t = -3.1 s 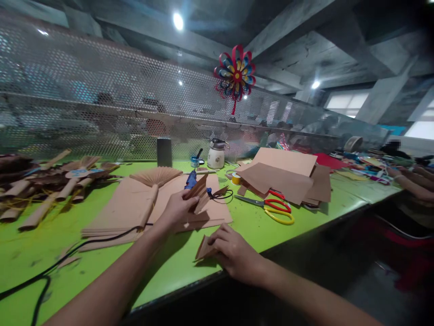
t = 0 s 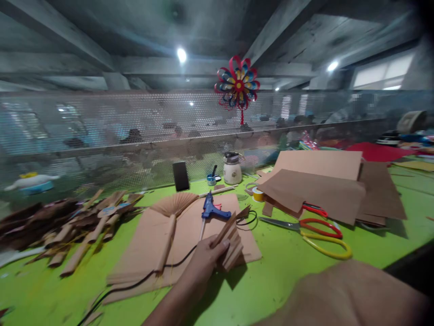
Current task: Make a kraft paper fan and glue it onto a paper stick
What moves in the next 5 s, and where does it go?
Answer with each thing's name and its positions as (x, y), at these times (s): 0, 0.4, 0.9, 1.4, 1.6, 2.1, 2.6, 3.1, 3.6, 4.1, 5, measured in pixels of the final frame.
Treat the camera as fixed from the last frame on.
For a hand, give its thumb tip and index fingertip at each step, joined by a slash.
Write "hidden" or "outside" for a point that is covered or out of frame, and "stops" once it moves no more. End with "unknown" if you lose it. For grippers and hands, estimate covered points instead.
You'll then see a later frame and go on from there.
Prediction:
small pleated kraft paper piece: (231, 237) (223, 232) (215, 225) (221, 234) (222, 239) (224, 232) (226, 233) (228, 235) (229, 231) (228, 238) (225, 232)

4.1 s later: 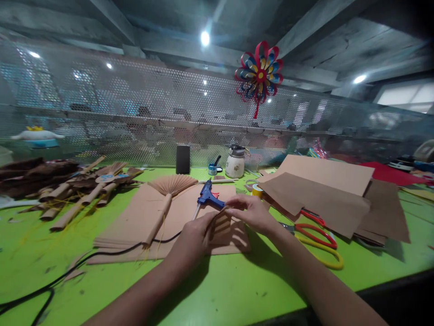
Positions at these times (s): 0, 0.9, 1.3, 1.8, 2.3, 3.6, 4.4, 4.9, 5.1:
small pleated kraft paper piece: (220, 225) (218, 218) (218, 217) (220, 217) (221, 218) (222, 216) (219, 215) (221, 213) (222, 211)
left hand: (217, 227)/(225, 215) (215, 214)/(218, 217) (214, 219)/(220, 212) (220, 222)/(226, 214) (219, 223)/(221, 229) (221, 219)/(217, 228) (222, 224)/(223, 218) (221, 223)/(225, 227) (222, 227)/(224, 231)
right hand: (228, 211)/(224, 206) (225, 203)/(228, 211) (219, 213)/(225, 223) (219, 211)/(223, 223) (219, 216)/(220, 211) (236, 189)/(231, 201) (217, 215)/(223, 222) (219, 222)/(221, 227) (218, 221)/(223, 227)

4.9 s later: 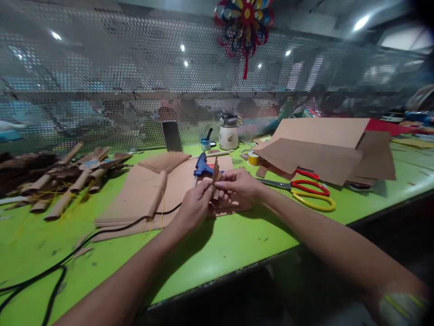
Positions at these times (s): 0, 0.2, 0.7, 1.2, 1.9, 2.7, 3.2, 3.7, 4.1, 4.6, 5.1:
small pleated kraft paper piece: (216, 178) (217, 177) (221, 176) (217, 177) (224, 185) (218, 175) (222, 176) (217, 172) (221, 170) (222, 170) (223, 175)
right hand: (215, 186)/(218, 191) (214, 186)/(219, 192) (217, 182)/(218, 181) (222, 165)/(221, 175) (225, 183)/(220, 183) (216, 185)/(213, 157) (218, 174)/(219, 155) (211, 186)/(211, 186) (212, 184)/(220, 186) (213, 176)/(219, 183) (212, 187)/(215, 186)

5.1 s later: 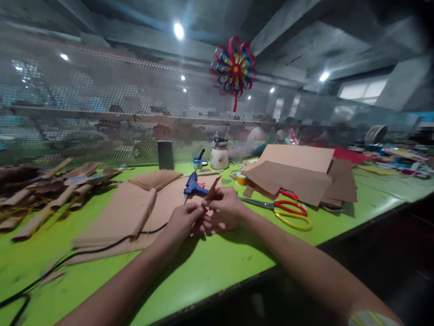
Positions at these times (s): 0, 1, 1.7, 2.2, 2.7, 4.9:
small pleated kraft paper piece: (212, 192) (204, 202) (204, 200) (204, 200) (205, 188) (204, 224)
kraft paper fan on a paper stick: (153, 192) (153, 192) (153, 192) (153, 192) (153, 192) (145, 180)
left hand: (208, 206)/(207, 215) (206, 210)/(205, 216) (202, 206)/(198, 217) (201, 209)/(201, 214) (198, 205)/(203, 211) (154, 190)/(149, 198)
right hand: (200, 203)/(204, 203) (200, 208)/(200, 212) (199, 207)/(194, 211) (199, 206)/(196, 210) (200, 200)/(201, 203) (209, 219)/(222, 219)

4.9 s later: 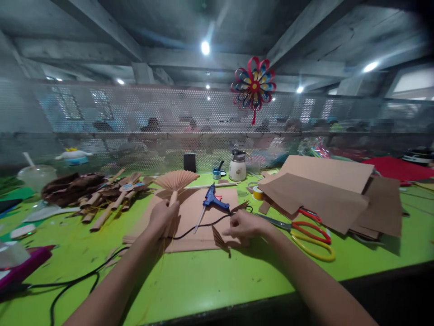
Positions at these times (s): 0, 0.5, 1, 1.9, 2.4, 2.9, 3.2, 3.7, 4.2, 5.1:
kraft paper fan on a paper stick: (175, 192) (214, 184) (203, 179) (189, 181) (184, 180) (182, 180) (189, 179) (195, 183) (210, 192) (208, 193)
left hand: (181, 202)/(177, 209) (223, 203)/(220, 199) (213, 195)/(214, 193) (195, 190)/(203, 192) (191, 190)/(197, 191) (186, 188)/(193, 189) (191, 191)/(200, 189) (196, 192)/(203, 187) (211, 202)/(217, 196) (214, 204)/(217, 198)
right hand: (225, 234)/(237, 236) (229, 200)/(222, 198) (208, 225)/(209, 238) (206, 250)/(203, 265) (206, 250)/(207, 258) (213, 247)/(211, 256) (202, 277)/(207, 281) (204, 272)/(209, 279) (220, 196)/(220, 192) (217, 202)/(220, 211)

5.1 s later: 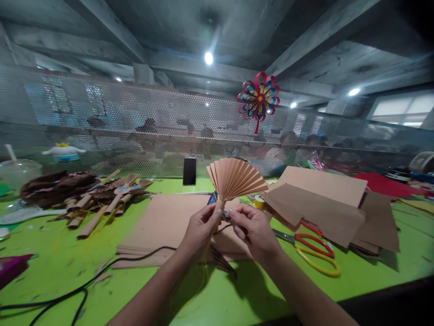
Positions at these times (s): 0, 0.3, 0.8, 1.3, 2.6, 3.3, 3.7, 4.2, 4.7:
kraft paper fan on a paper stick: (222, 201) (223, 203) (222, 203) (205, 191) (206, 191) (204, 188) (203, 188) (202, 188) (187, 180)
left hand: (225, 213)/(226, 206) (224, 214)/(226, 206) (225, 214)/(225, 207) (210, 204)/(211, 201) (211, 203)/(212, 204) (210, 203)/(209, 201) (209, 203)/(211, 201) (207, 205)/(209, 198) (187, 194)/(194, 192)
right hand: (231, 211)/(233, 220) (232, 212)/(234, 222) (229, 211)/(231, 220) (256, 244)/(247, 246) (218, 293)/(221, 292) (228, 215)/(233, 229) (226, 214)/(229, 219) (267, 191)/(265, 191) (253, 198)/(254, 205)

